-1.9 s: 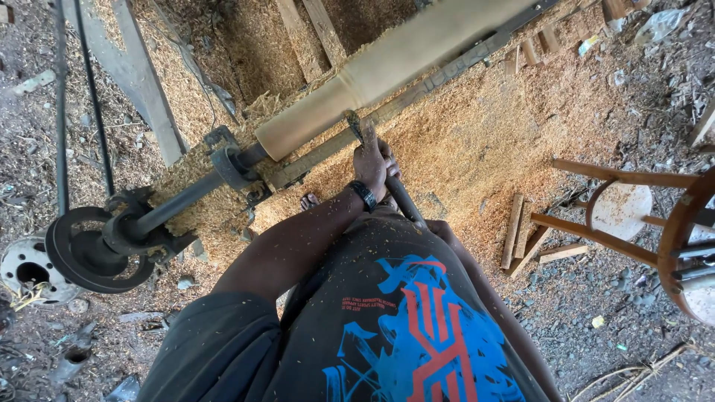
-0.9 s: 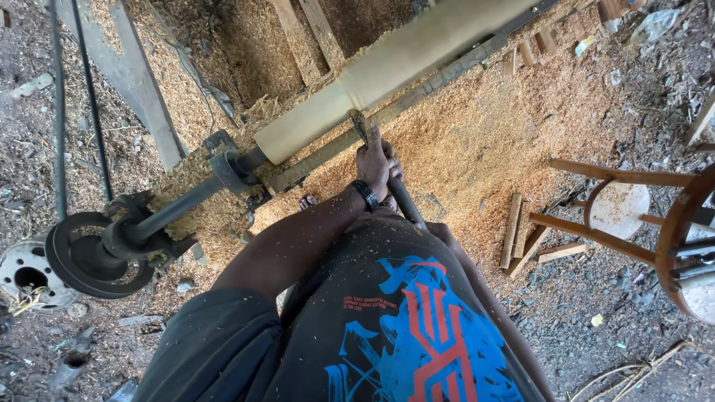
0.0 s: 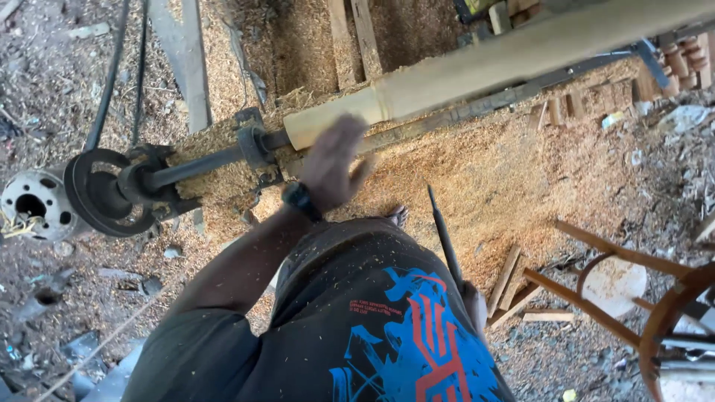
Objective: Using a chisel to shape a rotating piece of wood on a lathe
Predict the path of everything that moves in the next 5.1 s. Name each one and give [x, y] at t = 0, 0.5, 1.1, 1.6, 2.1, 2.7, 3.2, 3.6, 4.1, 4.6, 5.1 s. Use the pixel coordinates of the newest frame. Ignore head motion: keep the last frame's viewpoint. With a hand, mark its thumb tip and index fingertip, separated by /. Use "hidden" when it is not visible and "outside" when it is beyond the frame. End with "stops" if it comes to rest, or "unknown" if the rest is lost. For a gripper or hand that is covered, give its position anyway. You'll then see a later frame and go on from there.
long dark metal turning chisel: [446, 242] [454, 235] [419, 209] [412, 208] [412, 196] [410, 190] [410, 197] [405, 196] stops
left hand: [373, 163]/[372, 137] [354, 121]/[345, 98] [376, 161]/[377, 164] [428, 154]/[426, 176] [425, 152]/[423, 171] [422, 149]/[422, 164] stops
right hand: [458, 281]/[462, 281] [474, 277]/[475, 274] [448, 274]/[448, 272] [419, 261]/[416, 269] [422, 249]/[420, 261] [437, 241]/[435, 251] [444, 257]/[441, 266] [436, 268]/[433, 276] [430, 268]/[428, 276] [428, 276]/[424, 283] [426, 276]/[422, 283]

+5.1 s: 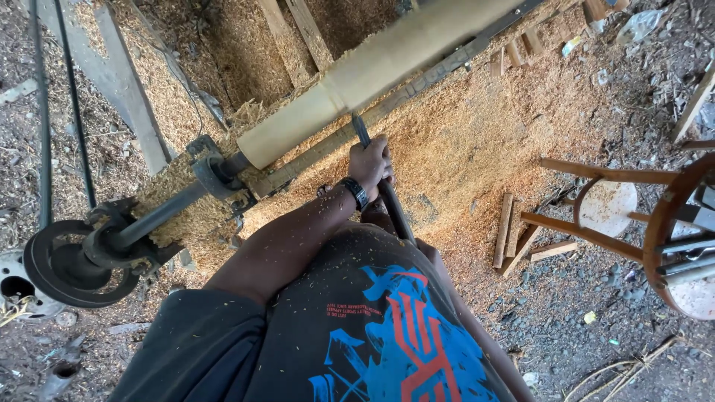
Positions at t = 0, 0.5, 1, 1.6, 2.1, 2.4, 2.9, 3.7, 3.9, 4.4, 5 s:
left hand: [387, 142]/[391, 157] [387, 142]/[389, 156] [387, 139]/[389, 153] [362, 139]/[390, 157] [355, 135]/[385, 140] [357, 134]/[383, 138] stops
right hand: [426, 258]/[424, 265] [429, 252]/[426, 259] [417, 234]/[415, 243] [420, 250]/[420, 269] [407, 248]/[408, 269] [404, 247]/[405, 267] [402, 252]/[403, 271] [402, 254]/[403, 272] [401, 252]/[403, 270] [407, 249]/[409, 267] [412, 245]/[415, 264]

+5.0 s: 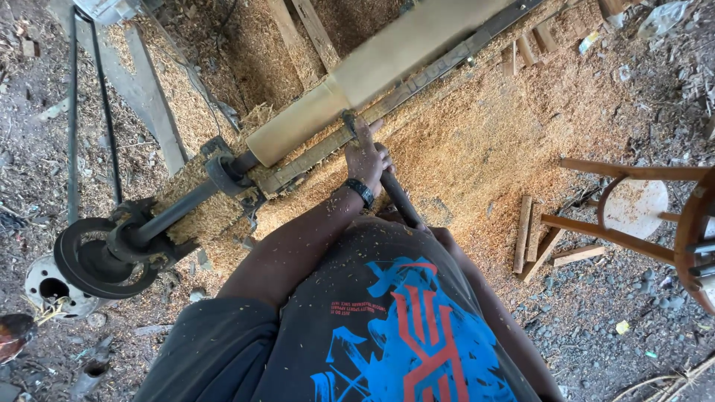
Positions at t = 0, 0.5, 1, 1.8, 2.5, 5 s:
long dark metal turning chisel: [388, 180] [388, 180] [385, 180] [385, 179] [385, 178] outside
right hand: [419, 235]/[422, 255] [418, 238]/[421, 254] [414, 238]/[415, 254] [413, 237]/[413, 251] [415, 235]/[415, 251] outside

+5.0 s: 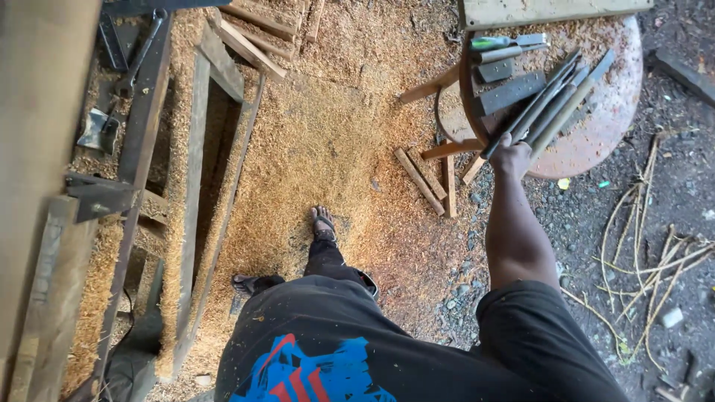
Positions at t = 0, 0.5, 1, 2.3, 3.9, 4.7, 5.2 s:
long dark metal turning chisel: [532, 106] [538, 92] [538, 92] hidden hidden hidden hidden
green-handled flat chisel: [505, 42] [499, 37] [503, 43] [71, 381] [134, 310] [86, 344] [91, 342]
right hand: [505, 134]/[505, 149] [463, 30]/[479, 31] [510, 35]/[521, 36] [122, 384]/[134, 385] [214, 292]/[210, 280] [120, 345]/[151, 355] [138, 337]/[163, 348]

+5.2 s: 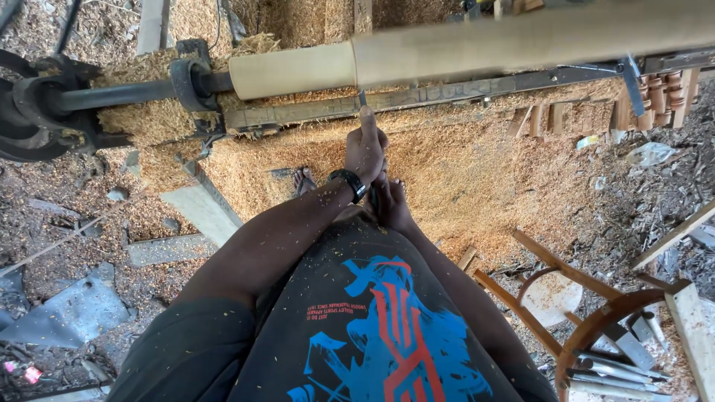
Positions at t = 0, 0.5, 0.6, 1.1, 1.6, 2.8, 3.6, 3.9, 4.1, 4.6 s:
green-handled flat chisel: [371, 148] [371, 147] [370, 147] [370, 144] [371, 142] [365, 166] [360, 159] stops
left hand: [365, 110]/[387, 144] [366, 108]/[386, 144] [366, 107]/[387, 143] [367, 105]/[387, 138] [364, 100]/[385, 137] [359, 131]/[379, 159] [361, 123]/[373, 154] stops
right hand: [376, 178]/[365, 199] [366, 185]/[366, 191] [372, 181]/[370, 195] [358, 192]/[367, 201] [364, 188]/[369, 196] [356, 194]/[350, 204] [358, 175]/[349, 198] [363, 178]/[353, 200] stops

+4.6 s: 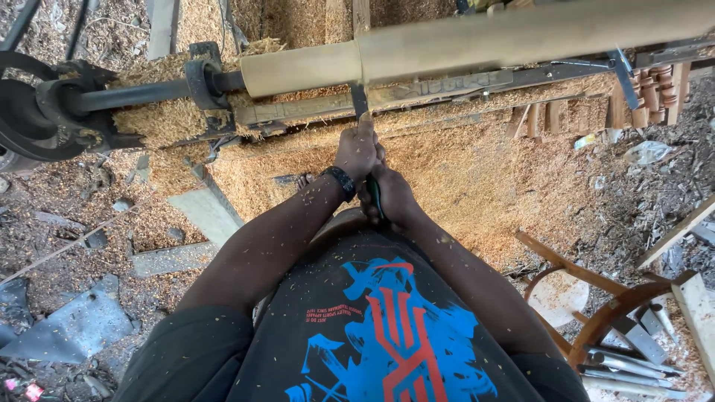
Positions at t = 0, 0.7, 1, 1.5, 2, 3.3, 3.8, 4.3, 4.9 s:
left hand: [368, 114]/[378, 142] [365, 114]/[378, 142] [367, 114]/[376, 142] [369, 118]/[375, 136] [370, 134]/[379, 142] [370, 129]/[378, 143] [372, 123]/[382, 143] [360, 117]/[373, 144] [356, 116]/[368, 143]

